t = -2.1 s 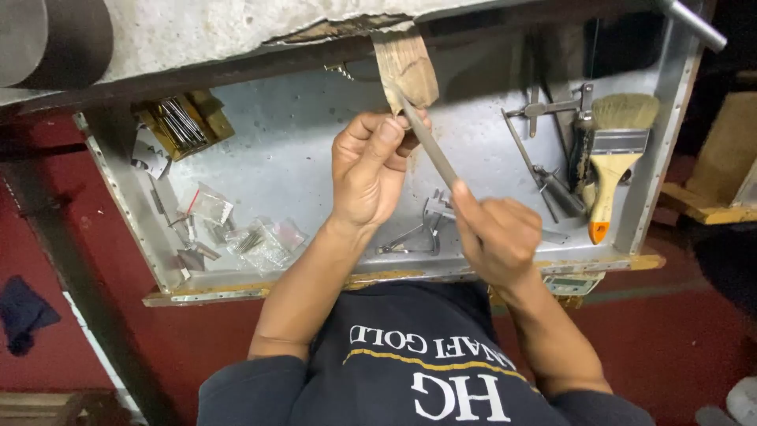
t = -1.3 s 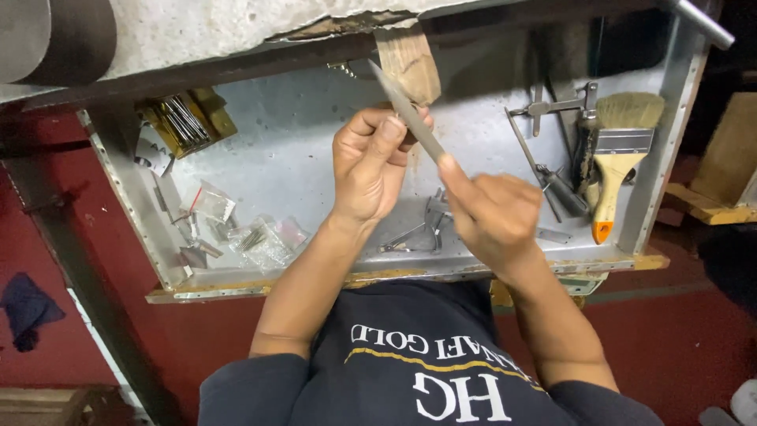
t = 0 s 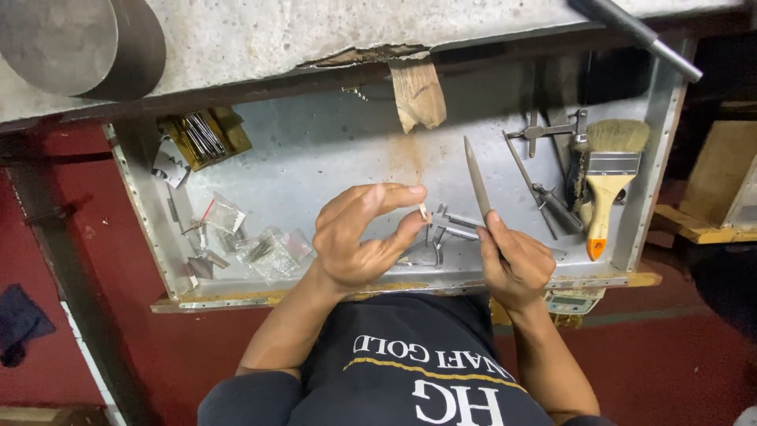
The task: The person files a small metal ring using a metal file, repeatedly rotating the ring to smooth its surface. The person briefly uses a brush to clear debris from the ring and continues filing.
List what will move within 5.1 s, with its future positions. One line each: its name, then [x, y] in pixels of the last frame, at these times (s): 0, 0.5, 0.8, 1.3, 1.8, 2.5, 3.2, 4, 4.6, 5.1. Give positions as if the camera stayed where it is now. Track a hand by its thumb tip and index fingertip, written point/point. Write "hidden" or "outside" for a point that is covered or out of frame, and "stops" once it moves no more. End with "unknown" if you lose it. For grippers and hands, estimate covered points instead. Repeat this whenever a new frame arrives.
small metal ring: [423, 212] [429, 220] [428, 224] [433, 232] [436, 238] [427, 245] [440, 236] [435, 239] [434, 235] [431, 234]
pointed metal file: [480, 193] [481, 191] [478, 190] [484, 187] [470, 169] [465, 171] [457, 149] [449, 155] [460, 152] [459, 149]
left hand: [428, 213]/[385, 182] [432, 227]/[385, 196] [435, 237]/[383, 194] [440, 237]/[429, 227] [443, 241]/[434, 232] [436, 251]/[419, 236] [436, 235]/[436, 231] [433, 234]/[431, 227] [432, 227]/[430, 215] [425, 229]/[424, 217]
right hand: [485, 228]/[490, 215] [485, 226]/[490, 214] [484, 226]/[488, 213] [481, 231]/[495, 212] [457, 241]/[449, 226] [455, 246]/[442, 238] [451, 232]/[437, 226] [446, 236]/[432, 228] stops

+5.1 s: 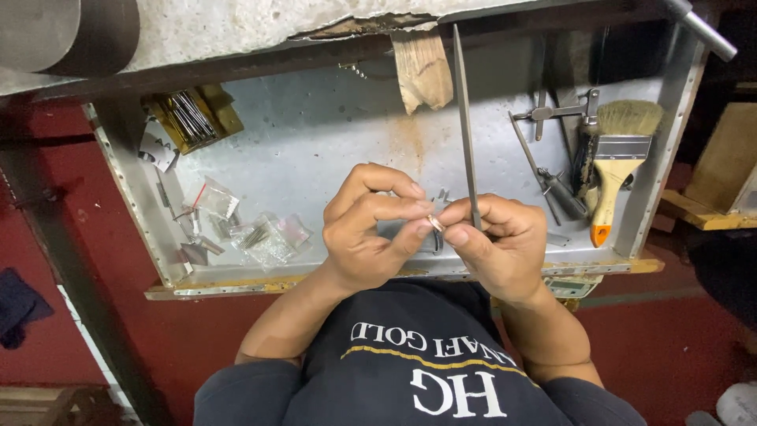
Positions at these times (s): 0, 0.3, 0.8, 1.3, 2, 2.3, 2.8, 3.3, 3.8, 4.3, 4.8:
small metal ring: [435, 222] [438, 227] [447, 218] [415, 123] [415, 118] stops
pointed metal file: [466, 130] [464, 126] [489, 139] [463, 141] [437, 139] [424, 121] [451, 150] [422, 117] [442, 143] [446, 145] [421, 120]
left hand: [429, 218]/[428, 204] [430, 229]/[426, 219] [419, 218]/[434, 213] [405, 133]/[414, 130] [402, 124]/[407, 136] [408, 118]/[413, 139] [405, 122]/[408, 141] [404, 123]/[407, 142] [403, 122]/[408, 139] [405, 123]/[406, 144] [407, 118]/[407, 146]
right hand: [449, 226]/[441, 214] [450, 226]/[439, 215] [444, 224]/[451, 199] [490, 205]/[486, 182] [474, 196]/[468, 187] [461, 181]/[456, 171] [483, 209]/[482, 201] [462, 168]/[459, 161] [476, 197]/[474, 193] [477, 194]/[475, 192] [457, 175]/[451, 168]

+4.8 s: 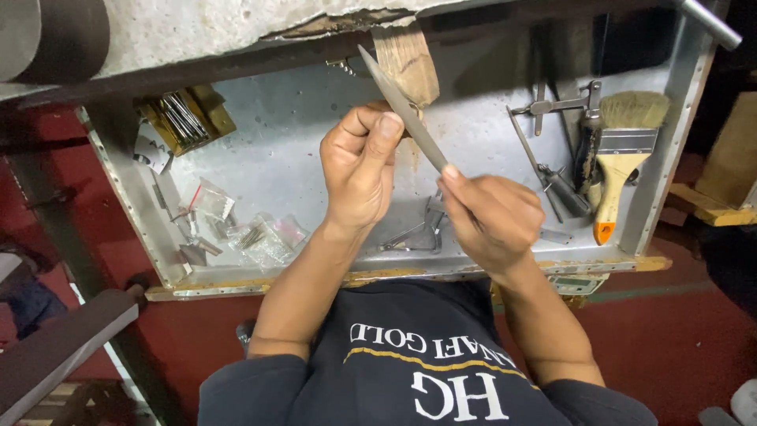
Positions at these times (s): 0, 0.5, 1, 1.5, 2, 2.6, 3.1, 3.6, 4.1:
small metal ring: [406, 116] [409, 119] [406, 117] [407, 122] [407, 118] [409, 120] [407, 118] [389, 153] [404, 195]
pointed metal file: [410, 118] [447, 153] [403, 114] [445, 151] [407, 116] [435, 147] [404, 107] [505, 173] [499, 187]
left hand: [393, 118]/[395, 146] [395, 120]/[399, 143] [397, 115]/[401, 137] [392, 123]/[400, 133] [399, 114]/[403, 130] [394, 121]/[400, 136] [389, 119]/[396, 136] [376, 148]/[388, 160] [417, 215]/[402, 199]
right hand: [449, 174]/[442, 168] [484, 204]/[475, 198] [452, 166]/[444, 162] [485, 200]/[474, 196] [447, 170]/[437, 170] [466, 195]/[460, 194] [451, 156]/[445, 156] [511, 214]/[513, 209] [503, 231]/[509, 222]

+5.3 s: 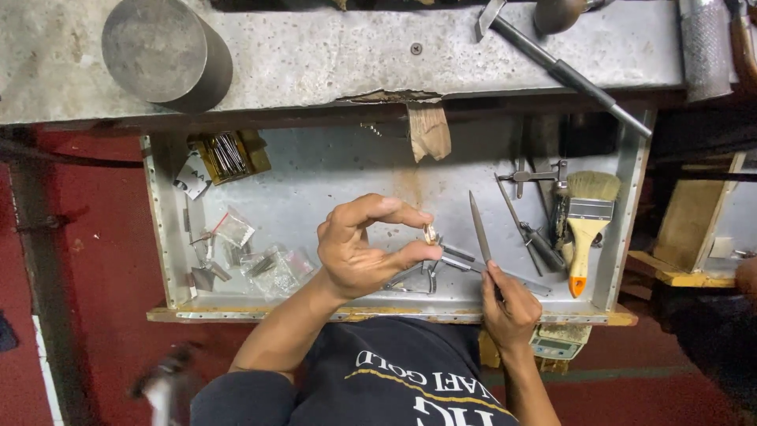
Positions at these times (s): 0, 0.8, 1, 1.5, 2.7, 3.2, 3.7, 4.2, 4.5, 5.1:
small metal ring: [429, 234] [440, 259] [441, 260] [444, 257] [414, 172] [416, 167] stops
pointed metal file: [481, 235] [469, 199] [465, 196] [460, 193] [446, 189] [427, 176] [437, 191] [434, 183] [442, 191] [432, 182]
left hand: [440, 255]/[394, 205] [444, 261]/[432, 252] [447, 260]/[433, 255] [453, 254]/[443, 247] [410, 177]/[413, 177] [410, 167]/[407, 186] [410, 164]/[404, 187] [409, 163]/[404, 185] stops
right hand: [486, 274]/[490, 264] [463, 257]/[461, 249] [459, 258]/[457, 249] [457, 254]/[453, 247] [472, 243]/[467, 225] [460, 225]/[451, 211] [468, 237]/[458, 226] [464, 227]/[453, 217] [476, 237]/[463, 226] [469, 226]/[457, 217]

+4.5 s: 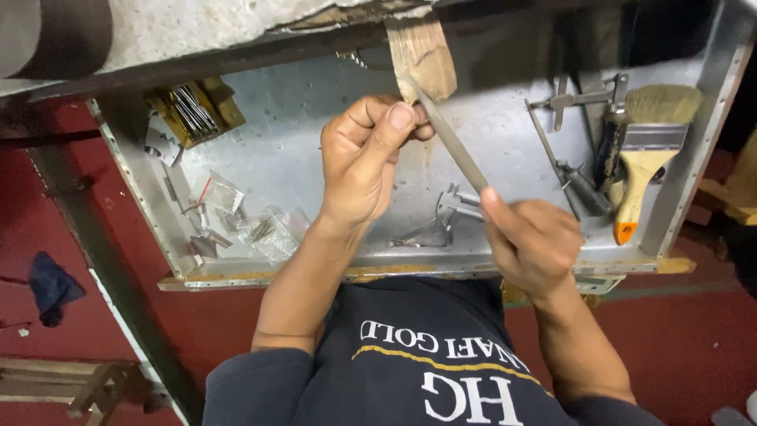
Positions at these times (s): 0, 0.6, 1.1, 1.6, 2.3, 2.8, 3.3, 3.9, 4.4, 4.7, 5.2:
small metal ring: [418, 112] [415, 114] [419, 114] [461, 225] [465, 239] [459, 239] [459, 239] [455, 235] [450, 235] [450, 236] [471, 244]
pointed metal file: [453, 143] [440, 131] [488, 155] [500, 185] [497, 187] [498, 203] [515, 204] [586, 147] [585, 145] [583, 148] [519, 238]
left hand: [405, 114]/[404, 142] [402, 114]/[404, 138] [397, 113]/[404, 129] [450, 213]/[445, 238] [450, 236]/[452, 231] [444, 236]/[446, 229] [446, 229]/[448, 221] [458, 242]/[452, 245] [454, 239]/[413, 207] [453, 238]/[408, 206] [461, 244]/[457, 216]
right hand: [498, 200]/[480, 188] [489, 187]/[473, 176] [508, 210]/[508, 196] [472, 218]/[471, 212] [471, 231]/[473, 220] [472, 235]/[471, 223] [470, 235]/[473, 231] [510, 211]/[509, 202] [508, 213]/[512, 203] [508, 215]/[512, 204] [477, 255]/[478, 250]

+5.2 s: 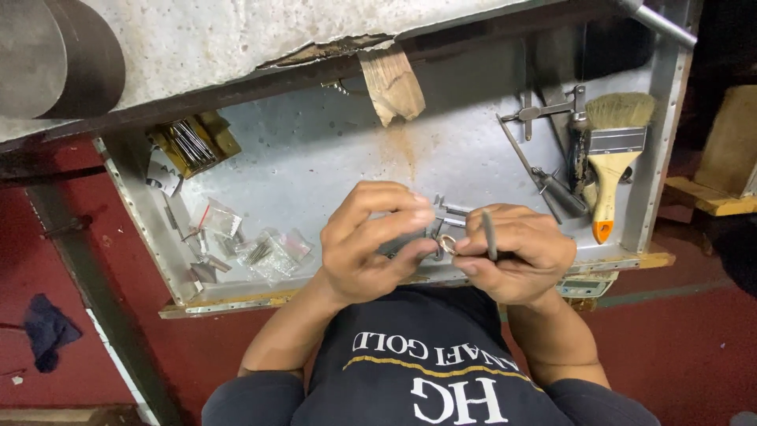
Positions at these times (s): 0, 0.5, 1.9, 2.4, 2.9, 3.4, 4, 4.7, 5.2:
small metal ring: [448, 244] [441, 250] [437, 247] [404, 171] [395, 137] [396, 136] [398, 136] [398, 142] [396, 135]
pointed metal file: [490, 234] [480, 221] [483, 214] [458, 150] [415, 155] [423, 156] [374, 122] [427, 157] [390, 134]
left hand: [437, 243]/[430, 217] [427, 244]/[430, 235] [428, 241]/[427, 237] [394, 174]/[402, 165] [389, 151]/[396, 141] [389, 145]/[393, 138] [387, 145]/[395, 140] [386, 146]/[392, 149] [387, 142]/[393, 141]
right hand: [454, 253]/[455, 249] [444, 245]/[446, 237] [447, 238]/[444, 233] [461, 209]/[466, 188] [454, 204]/[443, 191] [463, 200]/[447, 188] [441, 166]/[414, 154] [486, 196]/[459, 187] [457, 178]/[427, 168]

